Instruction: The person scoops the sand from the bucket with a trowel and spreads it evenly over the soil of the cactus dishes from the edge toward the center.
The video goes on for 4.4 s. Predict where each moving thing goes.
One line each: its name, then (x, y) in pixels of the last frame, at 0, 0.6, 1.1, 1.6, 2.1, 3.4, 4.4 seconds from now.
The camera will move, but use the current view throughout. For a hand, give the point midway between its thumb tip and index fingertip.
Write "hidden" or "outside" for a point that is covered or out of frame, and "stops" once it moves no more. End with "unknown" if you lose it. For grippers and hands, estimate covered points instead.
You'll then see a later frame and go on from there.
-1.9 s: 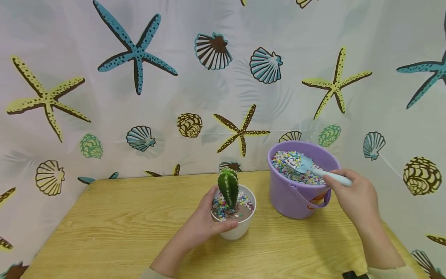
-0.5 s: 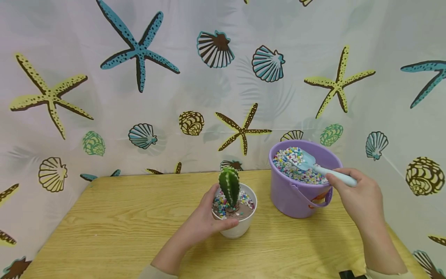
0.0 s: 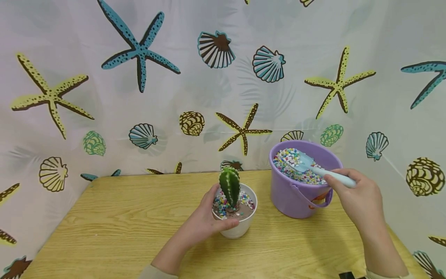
light blue plastic trowel: (316, 170) (307, 172) (296, 176) (287, 182) (283, 190) (275, 200) (276, 198)
right hand: (305, 170) (299, 172) (290, 176) (281, 181) (278, 187) (270, 195) (271, 194)

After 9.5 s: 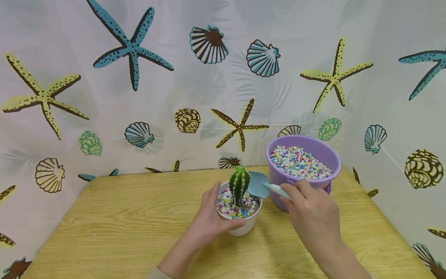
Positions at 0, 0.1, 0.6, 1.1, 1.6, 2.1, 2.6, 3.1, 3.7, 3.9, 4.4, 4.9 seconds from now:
light blue plastic trowel: (270, 187) (270, 187) (270, 187) (270, 185) (275, 182) (275, 182) (281, 176) (294, 168) (313, 160) (316, 160) (320, 165) (327, 169)
right hand: (264, 187) (264, 187) (264, 187) (266, 186) (270, 184) (271, 183) (276, 177) (289, 170) (305, 163) (308, 163) (310, 164) (317, 166)

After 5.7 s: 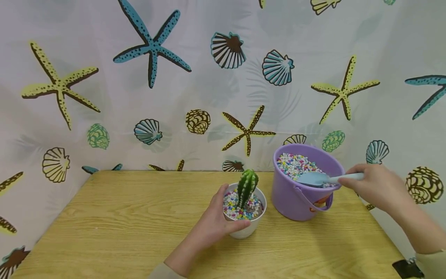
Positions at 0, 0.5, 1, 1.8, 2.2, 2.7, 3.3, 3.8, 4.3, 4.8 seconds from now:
light blue plastic trowel: (329, 180) (322, 178) (318, 177) (310, 171) (309, 171) (308, 170) (308, 168) (315, 165) (321, 168) (322, 170)
right hand: (317, 175) (310, 174) (307, 174) (299, 170) (300, 167) (297, 168) (297, 166) (304, 164) (311, 168) (312, 172)

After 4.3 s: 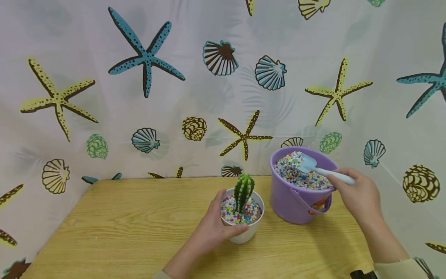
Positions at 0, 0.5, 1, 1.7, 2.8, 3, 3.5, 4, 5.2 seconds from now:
light blue plastic trowel: (318, 170) (319, 172) (319, 174) (318, 176) (306, 184) (304, 186) (299, 190) (294, 195) (276, 200)
cactus in white pot: (242, 214) (241, 214) (241, 214) (242, 215) (242, 215) (242, 215) (242, 215) (240, 214) (233, 211)
right hand: (308, 170) (309, 174) (309, 175) (309, 178) (299, 182) (297, 185) (293, 188) (288, 192) (272, 196)

